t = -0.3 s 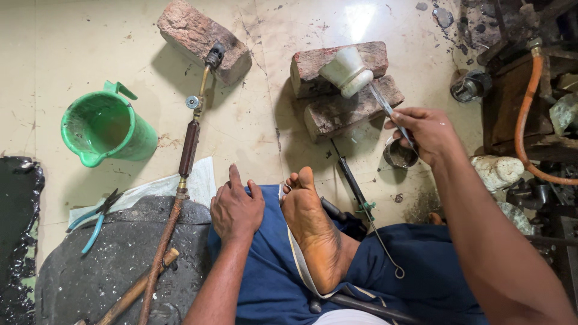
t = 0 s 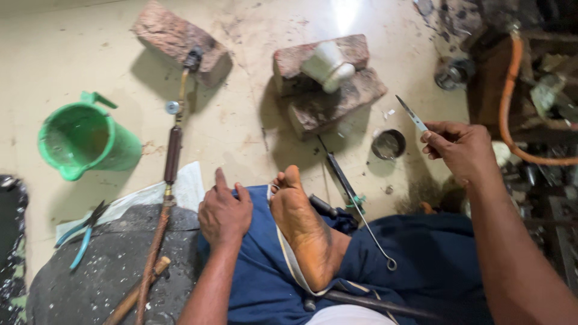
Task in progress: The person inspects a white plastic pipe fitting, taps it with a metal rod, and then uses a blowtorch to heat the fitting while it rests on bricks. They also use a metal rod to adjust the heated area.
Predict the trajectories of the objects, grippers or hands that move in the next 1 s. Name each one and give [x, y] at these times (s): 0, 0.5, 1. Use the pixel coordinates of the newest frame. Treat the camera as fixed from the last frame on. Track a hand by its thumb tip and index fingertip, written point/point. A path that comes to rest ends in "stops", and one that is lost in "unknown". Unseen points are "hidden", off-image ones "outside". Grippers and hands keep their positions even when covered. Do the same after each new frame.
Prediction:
metal tweezers: [415, 119] [411, 154] [411, 149]
right hand: [424, 135]/[422, 128] [424, 158]/[419, 154] [425, 155]/[421, 151]

